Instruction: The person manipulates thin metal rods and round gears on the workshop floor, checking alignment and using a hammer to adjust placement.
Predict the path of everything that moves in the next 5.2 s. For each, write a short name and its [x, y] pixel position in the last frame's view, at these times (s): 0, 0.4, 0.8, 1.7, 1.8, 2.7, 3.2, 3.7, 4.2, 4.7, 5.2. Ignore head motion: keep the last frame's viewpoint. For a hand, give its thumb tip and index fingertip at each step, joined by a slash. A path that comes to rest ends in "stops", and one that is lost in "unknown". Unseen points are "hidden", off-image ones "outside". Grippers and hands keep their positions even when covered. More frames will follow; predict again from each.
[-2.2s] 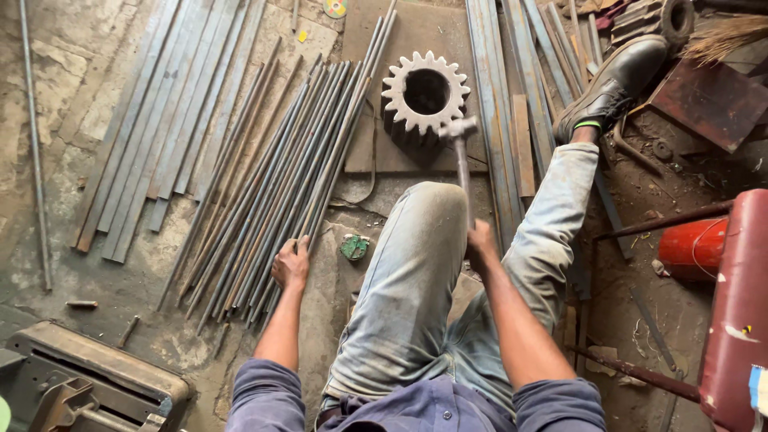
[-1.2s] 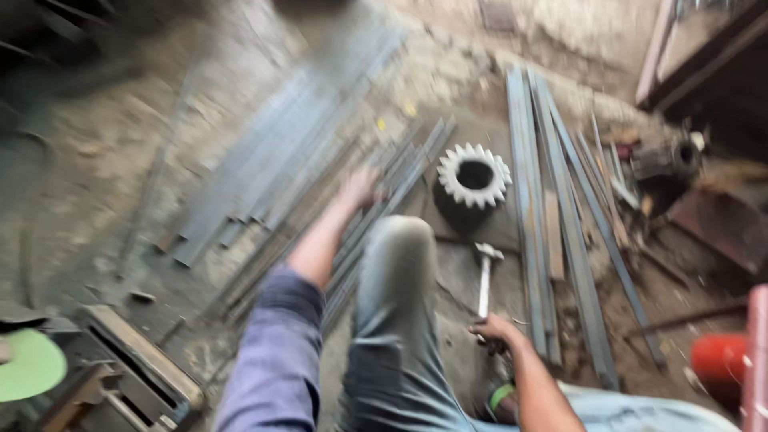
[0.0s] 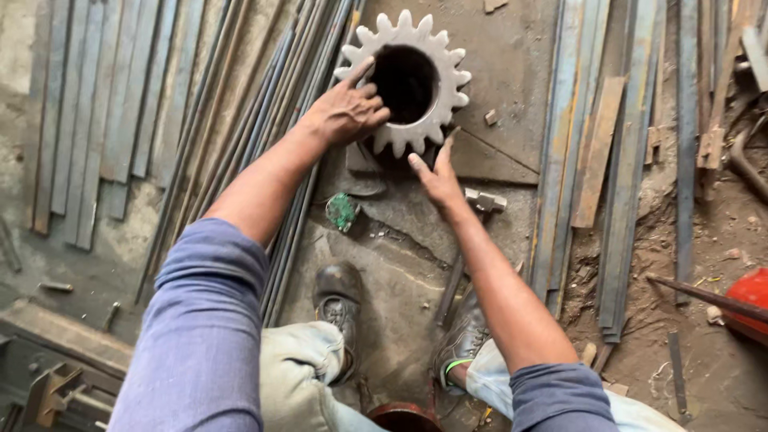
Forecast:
metal hammer: [464, 250] [464, 250] [487, 271] [482, 228] [485, 233] [493, 267] [482, 269] [488, 280] [490, 287] [503, 310] [500, 310]
steel gear with bright toothed face: [403, 88] [397, 141] stops
thin round metal rod: hidden hidden hidden hidden hidden [294, 184] [316, 159] [305, 171] [340, 210] [461, 285] [506, 317]
left hand: [373, 120]/[372, 117] [299, 219]/[297, 185] [302, 300]/[281, 279] [292, 273]/[278, 265] [281, 278]/[275, 272] [266, 292]/[262, 291] [297, 272]/[291, 270] [264, 295]/[266, 297] [347, 229]/[356, 218] [454, 398]/[502, 282] [500, 365]/[570, 407]
right hand: [410, 156]/[455, 127] [475, 253]/[489, 242] [454, 281]/[458, 269] [500, 247]/[506, 233] [499, 247]/[505, 232] [499, 265]/[504, 246] [497, 269]/[505, 249] [490, 277]/[497, 256] [492, 286]/[498, 266] [493, 290]/[503, 269] [492, 298]/[500, 278]

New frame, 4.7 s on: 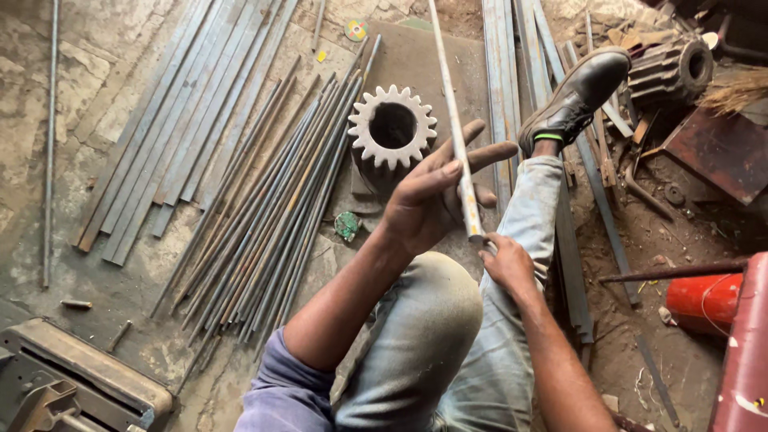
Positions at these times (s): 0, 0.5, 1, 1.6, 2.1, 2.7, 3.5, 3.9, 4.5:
metal hammer: [487, 245] [487, 244] [460, 233] [491, 124] [449, 142] [443, 178] [452, 179] [497, 107] [451, 130]
thin round metal rod: [450, 102] [472, 84] [392, 154] [384, 149] [380, 161] [446, 171] [407, 178] [393, 142] [367, 164]
left hand: [448, 165]/[475, 125] [471, 115]/[515, 164] [367, 230]/[378, 248] [335, 275]/[340, 285] [331, 305]/[335, 313] [446, 221]/[469, 240] [410, 189]/[414, 202] [350, 251]/[353, 260] [308, 306]/[312, 314]
right hand: [481, 253]/[488, 236] [480, 259]/[486, 246] [444, 289]/[439, 279] [486, 194]/[484, 183] [450, 188]/[454, 192] [452, 213]/[453, 221] [469, 210]/[463, 218] [503, 172]/[489, 173] [454, 179]/[453, 180]

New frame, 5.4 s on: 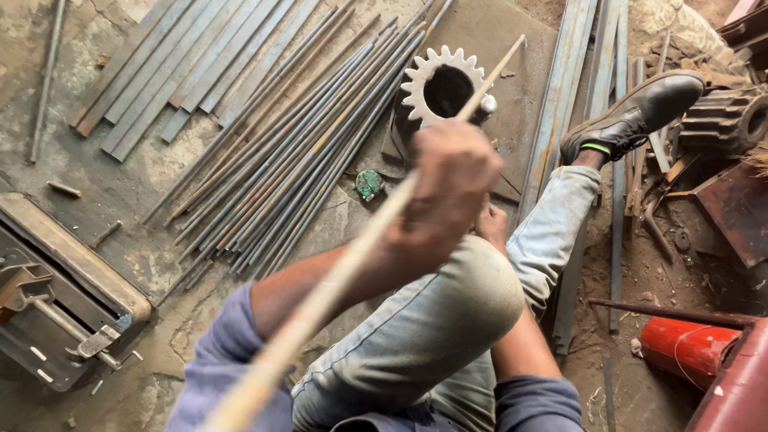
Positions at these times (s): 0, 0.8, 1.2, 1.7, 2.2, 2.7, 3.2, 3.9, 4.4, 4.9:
metal hammer: [487, 120] [486, 123] [630, 68] [554, 88] [506, 108] [731, 81] [569, 52] [630, 50] [513, 116] [671, 61]
thin round metal rod: [444, 142] [430, 127] [337, 210] [318, 232] [305, 233] [307, 233] [310, 237] [349, 211] stops
left hand: [449, 142]/[436, 142] [322, 233]/[322, 223] [267, 276]/[264, 271] [244, 296]/[243, 295] [234, 303]/[233, 303] [237, 295]/[234, 291] [235, 304]/[233, 306] [253, 304]/[245, 326] [254, 305]/[248, 330] [248, 301]/[242, 326]
right hand: [486, 186]/[475, 205] [498, 156]/[492, 167] [589, 138]/[566, 137] [549, 138]/[536, 148] [518, 142]/[509, 149] [673, 106]/[663, 94] [548, 109]/[533, 116] [586, 104]/[567, 108] [504, 145]/[496, 150] [571, 119]/[590, 113]

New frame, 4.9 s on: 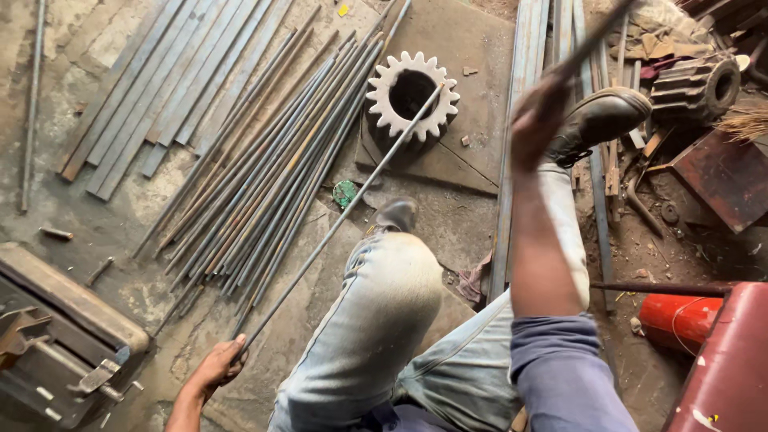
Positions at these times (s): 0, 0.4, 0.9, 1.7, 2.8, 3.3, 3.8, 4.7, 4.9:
metal hammer: [592, 42] [563, 50] [481, 130] [405, 170] stops
thin round metal rod: [335, 228] [334, 226] [332, 238] [156, 285] outside outside outside outside outside
left hand: [244, 336]/[242, 362] [240, 336]/[237, 362] [242, 333]/[239, 357] [239, 205]/[232, 189] unknown
right hand: [522, 109]/[541, 100] [546, 104]/[525, 121] [470, 150]/[462, 167] [257, 29]/[264, 12] [133, 142]/[139, 133] [90, 132]/[99, 122] [77, 115]/[88, 109] outside outside

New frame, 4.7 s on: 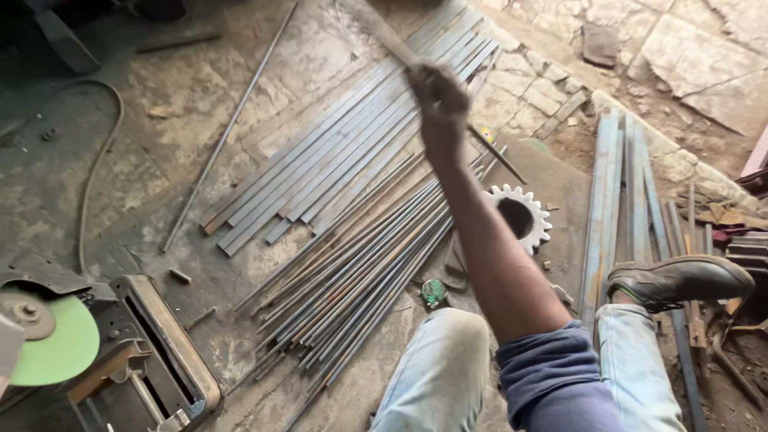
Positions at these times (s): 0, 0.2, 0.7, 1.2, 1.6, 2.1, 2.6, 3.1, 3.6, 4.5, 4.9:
thin round metal rod: [438, 96] [526, 25] [538, 142] [508, 203] [513, 205] [519, 214] [538, 218] stops
left hand: [74, 261]/outside [108, 265]/[20, 242] [332, 288]/[312, 258] [400, 289]/[391, 296] [415, 297]/[403, 287] [416, 284]/[403, 274] [400, 215]/[394, 205] [423, 189]/[411, 181] [384, 131]/[369, 149] [413, 169]/[403, 153] [404, 117]/[379, 129]
right hand: [410, 77]/[412, 71] [524, 23]/[507, 20] [528, 133]/[512, 132] [503, 167]/[512, 157] [449, 294]/[437, 279] outside [420, 388]/[427, 379] outside/[429, 426] [428, 394]/[440, 381] outside [431, 423]/[440, 408]

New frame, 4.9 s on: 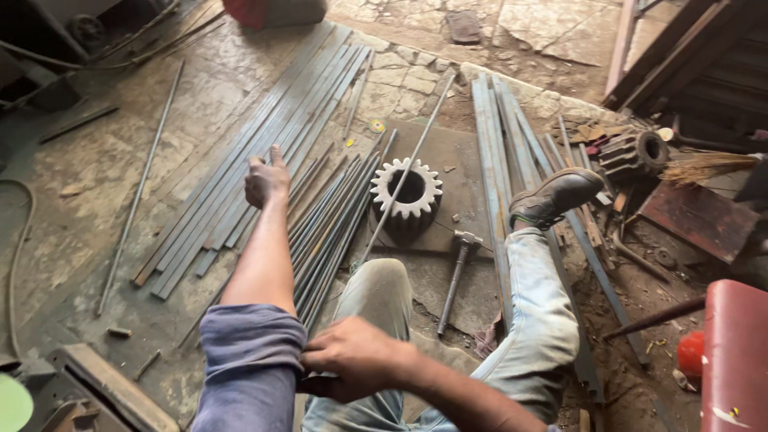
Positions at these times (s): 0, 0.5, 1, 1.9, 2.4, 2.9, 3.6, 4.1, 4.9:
metal hammer: [456, 277] [456, 277] [456, 277] [456, 277] [455, 282] [462, 266] [483, 246] [479, 246] [487, 220]
thin round metal rod: [397, 193] [397, 193] [397, 193] [397, 193] [390, 213] [379, 219] [461, 166] [464, 161] [410, 220]
left hand: [276, 146]/[263, 162] [349, 177]/[347, 189] [575, 377]/[553, 351] [470, 386]/[502, 380] [338, 338]/[336, 336] [336, 325]/[338, 339] [475, 223]/[497, 232] [478, 205]/[497, 215] [379, 303]/[383, 314]
right hand: [302, 391]/[309, 375] [479, 197]/[448, 223] [543, 160]/[560, 150] [449, 301]/[453, 281] [440, 329]/[444, 306] [455, 298]/[458, 291] [503, 289]/[502, 284] [503, 275]/[498, 279] [497, 268]/[493, 281]

